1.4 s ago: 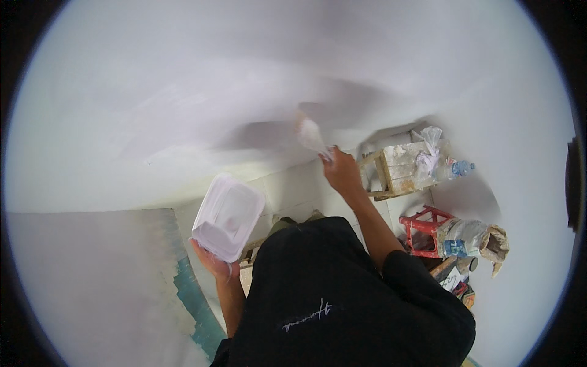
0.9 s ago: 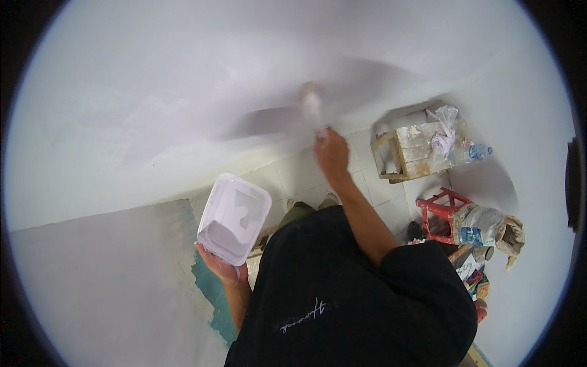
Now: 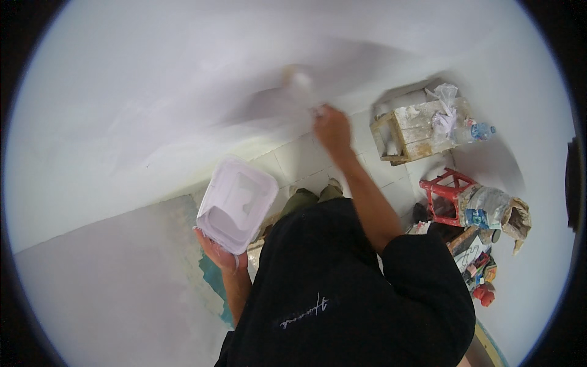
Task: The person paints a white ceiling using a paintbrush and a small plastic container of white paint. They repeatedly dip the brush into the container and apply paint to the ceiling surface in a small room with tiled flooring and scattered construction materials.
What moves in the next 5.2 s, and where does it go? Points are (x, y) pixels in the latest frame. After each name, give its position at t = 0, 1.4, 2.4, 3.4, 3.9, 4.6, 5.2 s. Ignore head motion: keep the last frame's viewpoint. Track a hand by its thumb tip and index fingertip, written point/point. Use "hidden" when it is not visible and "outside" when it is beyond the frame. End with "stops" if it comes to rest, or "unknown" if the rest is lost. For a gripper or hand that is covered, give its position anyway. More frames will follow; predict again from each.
wide white paintbrush: (302, 87) (392, 61) (377, 63) (208, 119) (325, 99) (306, 88) (294, 49)
white plastic paint container: (237, 205) (240, 214) (238, 219) (236, 215) (235, 213) (234, 213) (227, 216)
left hand: (196, 232)/(208, 210) (199, 236)/(212, 213) (200, 243)/(213, 221) unknown
right hand: (313, 115)/(315, 110) (387, 76)/(391, 80) (382, 86)/(387, 82) (241, 138)/(243, 125) (333, 120)/(336, 116) (314, 113)/(315, 118) (306, 83)/(306, 99)

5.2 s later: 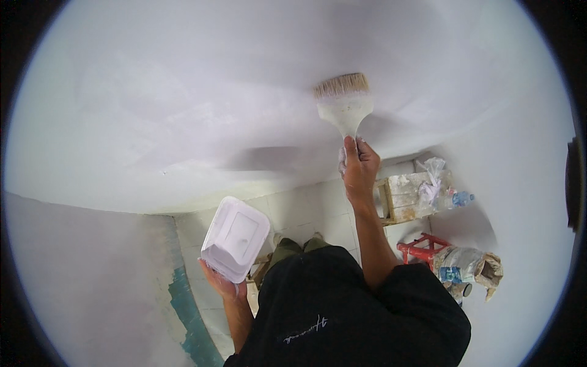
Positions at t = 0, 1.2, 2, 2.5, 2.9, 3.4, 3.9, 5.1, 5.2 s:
wide white paintbrush: (346, 108) (333, 102) (346, 68) (333, 136) (335, 132) (319, 128) (340, 122) (351, 83) (347, 90)
white plastic paint container: (235, 239) (241, 232) (239, 233) (241, 232) (242, 231) (246, 231) (242, 232) (256, 225) (253, 227)
right hand: (347, 139)/(343, 151) (336, 126)/(334, 136) (358, 106)/(356, 131) (337, 155)/(338, 162) (337, 152)/(336, 165) (323, 153)/(326, 157) (343, 139)/(342, 156) (357, 119)/(351, 136) (346, 125)/(342, 137)

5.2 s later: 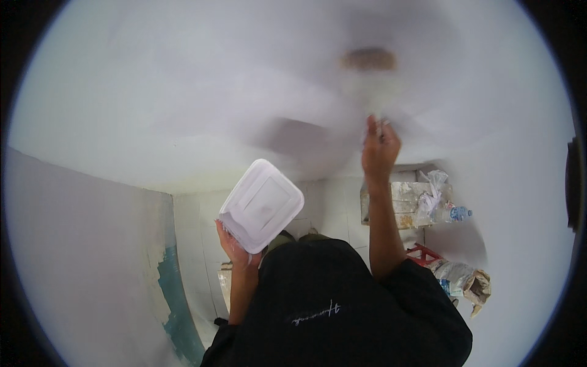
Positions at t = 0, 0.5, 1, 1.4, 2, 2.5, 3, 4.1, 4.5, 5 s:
wide white paintbrush: (372, 89) (346, 147) (396, 73) (339, 119) (323, 117) (295, 124) (390, 137) (344, 144) (378, 146) (349, 132)
white plastic paint container: (261, 206) (253, 208) (252, 207) (254, 207) (238, 207) (240, 206) (236, 210) (234, 208) (221, 215) (227, 207)
left hand: (220, 219)/(236, 200) (214, 221)/(229, 202) (212, 222)/(228, 203) (215, 220)/(232, 201) (202, 224)/(215, 206) (204, 222)/(217, 204) (200, 226)/(214, 209) (197, 225)/(210, 206) (188, 235)/(200, 219) (190, 225)/(204, 207)
right hand: (367, 121)/(362, 132) (347, 161)/(344, 170) (392, 104)/(382, 122) (351, 147)/(355, 144) (335, 145)/(340, 146) (314, 153)/(321, 146) (381, 155)/(384, 157) (352, 163)/(354, 157) (367, 159)/(370, 161) (361, 154)/(364, 149)

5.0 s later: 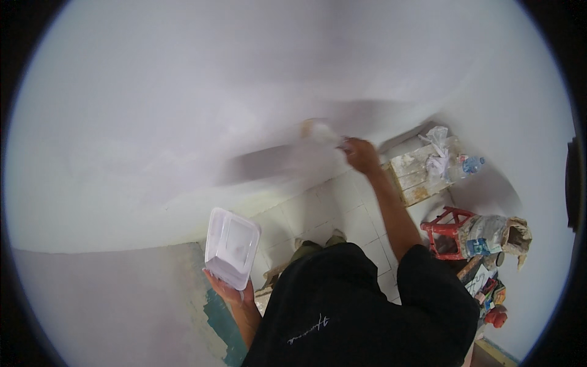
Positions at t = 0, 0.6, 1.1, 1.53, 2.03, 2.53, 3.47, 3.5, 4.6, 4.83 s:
wide white paintbrush: (322, 133) (295, 164) (375, 121) (323, 133) (307, 135) (335, 132) (340, 105) (338, 114) (347, 143) (350, 117)
left hand: (206, 273)/(213, 254) (207, 269)/(215, 250) (210, 274)/(217, 256) (207, 263)/(216, 244) (209, 265)/(218, 247) (210, 263)/(219, 244) (213, 267)/(220, 249) stops
right hand: (342, 149)/(343, 143) (316, 178)/(318, 172) (373, 140)/(378, 139) (337, 159)/(339, 154) (323, 158)/(328, 161) (339, 153)/(344, 155) (350, 134)/(349, 152) (349, 139)/(349, 155) (352, 155)/(353, 169) (358, 136)/(359, 154)

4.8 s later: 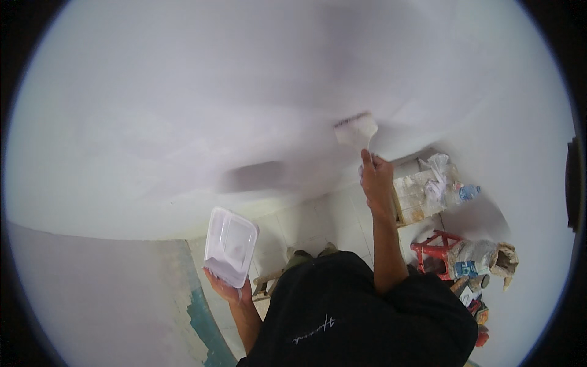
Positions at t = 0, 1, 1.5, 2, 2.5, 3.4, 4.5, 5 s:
wide white paintbrush: (358, 133) (344, 147) (322, 73) (324, 156) (301, 84) (288, 82) (351, 75) (333, 164)
white plastic paint container: (231, 247) (235, 247) (238, 247) (235, 248) (236, 247) (238, 248) (238, 250) (245, 244)
left hand: (206, 269)/(214, 251) (210, 264)/(218, 248) (216, 263)/(219, 251) (209, 267)/(217, 250) (211, 268)/(219, 251) (211, 268)/(220, 250) (211, 270)/(221, 251) (216, 264)/(225, 245)
right hand: (363, 152)/(362, 169) (351, 163)/(352, 175) (332, 112)/(330, 118) (331, 171)/(334, 179) (310, 122)/(315, 127) (300, 124)/(306, 135) (352, 111)/(348, 134) (340, 179)/(342, 169)

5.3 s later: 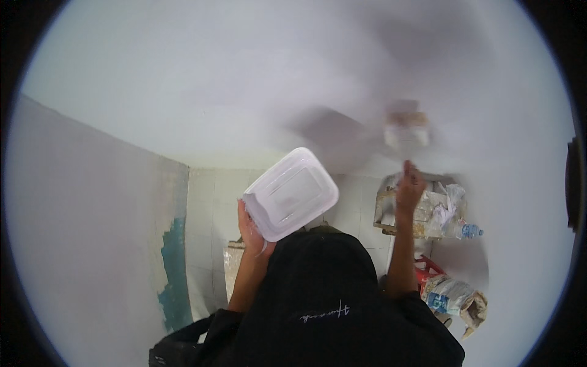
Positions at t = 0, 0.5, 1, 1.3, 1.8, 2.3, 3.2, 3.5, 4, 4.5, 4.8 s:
wide white paintbrush: (406, 138) (352, 157) (336, 201) (320, 197) (305, 196) (299, 193) (331, 180) (345, 182) (349, 186) (337, 192) (318, 206)
white plastic paint container: (291, 195) (319, 202) (330, 196) (329, 195) (325, 191) (324, 189) (317, 187) (328, 189) (337, 191) (314, 200) (299, 208)
left hand: (240, 200)/(265, 185) (266, 198)/(294, 185) (274, 195)/(302, 182) (274, 193)/(302, 181) (274, 190)/(299, 177) (274, 186)/(300, 174) (262, 192)/(289, 177) (274, 191)/(298, 179) (280, 190)/(305, 179) (259, 203)/(284, 189) (246, 217)/(269, 202)
right hand: (398, 171)/(400, 167) (389, 177)/(387, 146) (377, 199)/(367, 179) (357, 193)/(348, 177) (337, 193)/(334, 178) (329, 191)/(332, 183) (371, 188)/(368, 170) (389, 188)/(385, 171) (391, 196)/(391, 176) (378, 205)/(383, 185) (359, 215)/(358, 190)

